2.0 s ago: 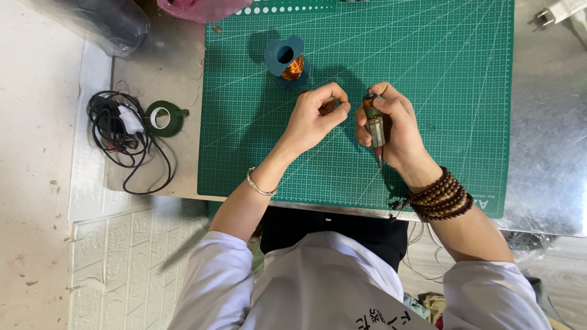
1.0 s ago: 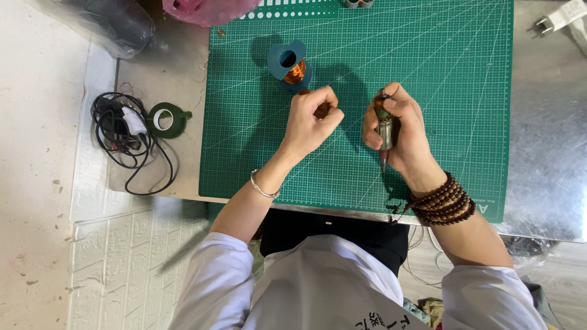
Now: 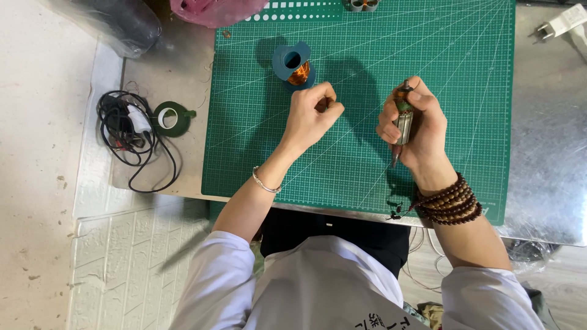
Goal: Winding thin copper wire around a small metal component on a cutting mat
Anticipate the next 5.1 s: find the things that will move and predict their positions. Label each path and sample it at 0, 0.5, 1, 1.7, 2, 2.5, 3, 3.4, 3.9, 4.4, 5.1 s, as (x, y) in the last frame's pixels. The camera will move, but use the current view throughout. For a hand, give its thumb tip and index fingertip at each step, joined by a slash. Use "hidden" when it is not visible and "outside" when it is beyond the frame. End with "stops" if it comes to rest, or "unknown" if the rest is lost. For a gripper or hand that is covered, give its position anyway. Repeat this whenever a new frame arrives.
small metal motor armature with copper wire: (404, 123) (410, 120) (413, 118) (383, 127) (380, 128) (379, 132) (379, 134) (377, 138) (367, 128) stops
left hand: (334, 106)/(333, 112) (328, 100)/(327, 106) (321, 96)/(323, 100) (360, 118)/(371, 95) (363, 118)/(367, 107) (367, 118)/(367, 117) (365, 119)/(361, 114) (367, 122)/(375, 105) (356, 114)/(364, 98) (356, 110)/(361, 93) (353, 110)/(361, 90)
right hand: (410, 95)/(404, 96) (417, 94)/(413, 91) (413, 94)/(409, 89) (371, 111)/(370, 109) (368, 112)/(369, 109) (369, 114)/(368, 111) (377, 111)/(369, 113) (372, 116)/(364, 116) (354, 125)/(353, 120) (353, 120)/(353, 112) (361, 116)/(352, 112)

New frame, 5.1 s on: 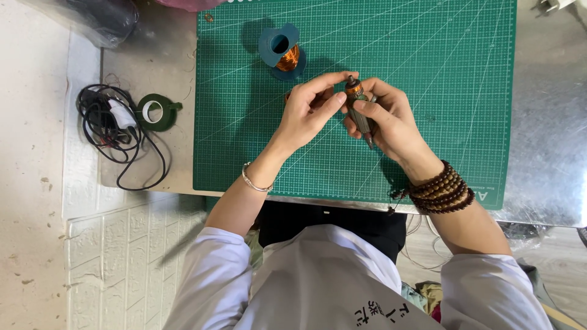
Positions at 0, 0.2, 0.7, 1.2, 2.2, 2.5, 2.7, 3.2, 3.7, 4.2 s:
left hand: (346, 96)/(354, 73) (348, 97)/(356, 83) (349, 97)/(358, 83) (350, 92)/(355, 82) (349, 89)/(356, 81) (347, 86)/(351, 77) (346, 86)/(351, 78) (346, 86)/(353, 80) (351, 93)/(356, 85) (356, 102)/(361, 89)
right hand: (354, 102)/(345, 98) (356, 103)/(347, 102) (363, 102)/(350, 104) (363, 101)/(346, 94) (355, 103)/(340, 94) (349, 101)/(348, 92) (354, 99)/(345, 96) (363, 96)/(346, 102) (364, 99)/(345, 100) (370, 105)/(343, 102)

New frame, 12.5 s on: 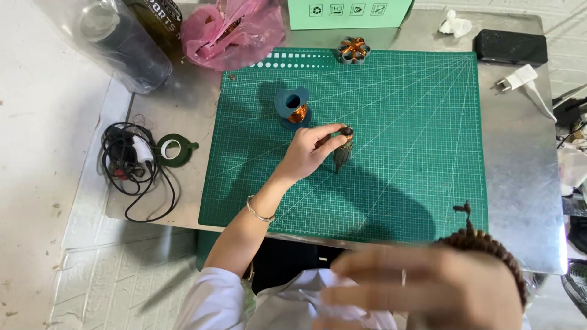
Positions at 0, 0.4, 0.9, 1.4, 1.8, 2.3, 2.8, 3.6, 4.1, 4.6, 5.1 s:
small metal motor armature with copper wire: (343, 148) (337, 147) (340, 144) (358, 154) (361, 155) (364, 160) (365, 160) (363, 158) (362, 160) (356, 148) (357, 151)
left hand: (345, 139)/(350, 130) (343, 136)/(346, 126) (342, 133)/(344, 122) (351, 140)/(354, 130) (353, 143)/(356, 134) (356, 147)/(361, 137) (357, 149)/(359, 139) (354, 146)/(355, 137) (356, 144)/(359, 136) (350, 136)/(350, 129) (348, 136)/(352, 130)
right hand: (368, 305)/(337, 267) (387, 230)/(373, 208) (338, 149)/(334, 138) (361, 142)/(348, 145) (365, 142)/(343, 137) (369, 147)/(346, 149) (371, 147)/(349, 140) (353, 151)/(361, 148) (359, 149)/(357, 152) (348, 152)/(346, 141) (359, 149)/(342, 138)

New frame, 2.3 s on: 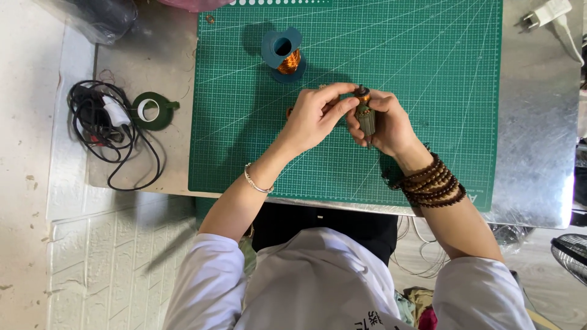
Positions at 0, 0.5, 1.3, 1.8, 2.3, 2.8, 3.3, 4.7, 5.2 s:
small metal motor armature with copper wire: (365, 116) (366, 115) (364, 114) (363, 116) (356, 102) (358, 106) (361, 113) (353, 101) (352, 107)
left hand: (356, 100)/(362, 88) (357, 103)/(360, 91) (354, 100)/(355, 89) (356, 97)/(360, 87) (350, 87)/(350, 79) (347, 88)/(352, 80) (351, 92)/(359, 86) (338, 80)/(343, 76) (343, 81)/(352, 76)
right hand: (371, 100)/(345, 104) (373, 100)/(348, 93) (352, 105)/(361, 102) (360, 104)/(357, 107) (347, 107)/(344, 94) (360, 103)/(340, 91) (371, 106)/(339, 105) (363, 101)/(344, 101) (364, 103)/(336, 109)

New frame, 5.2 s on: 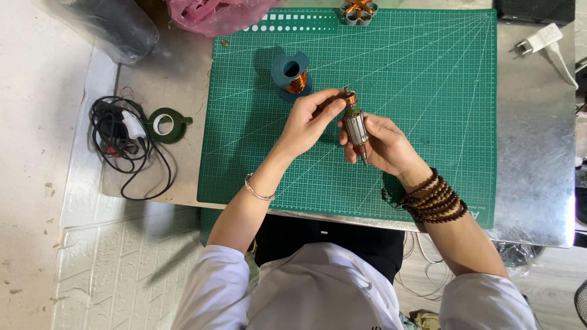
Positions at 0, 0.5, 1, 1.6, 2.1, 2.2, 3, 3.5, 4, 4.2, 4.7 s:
small metal motor armature with copper wire: (355, 124) (348, 115) (350, 116) (352, 119) (353, 120) (353, 120) (359, 112) (363, 109) (365, 110) (367, 108) (369, 108)
left hand: (347, 100)/(356, 95) (339, 95)/(343, 93) (340, 97)/(342, 94) (339, 97)/(342, 95) (338, 97)/(342, 96) (338, 97)/(342, 96) (339, 104)/(338, 104) (342, 111)/(341, 110) (343, 114)/(342, 114) stops
right hand: (366, 120)/(340, 126) (358, 122)/(343, 116) (358, 120)/(345, 122) (363, 120)/(343, 122) (366, 121)/(343, 123) (366, 122)/(343, 122) (365, 123)/(355, 110) (354, 125)/(358, 110) (352, 124)/(361, 108) (354, 122)/(362, 105) (360, 118)/(367, 101)

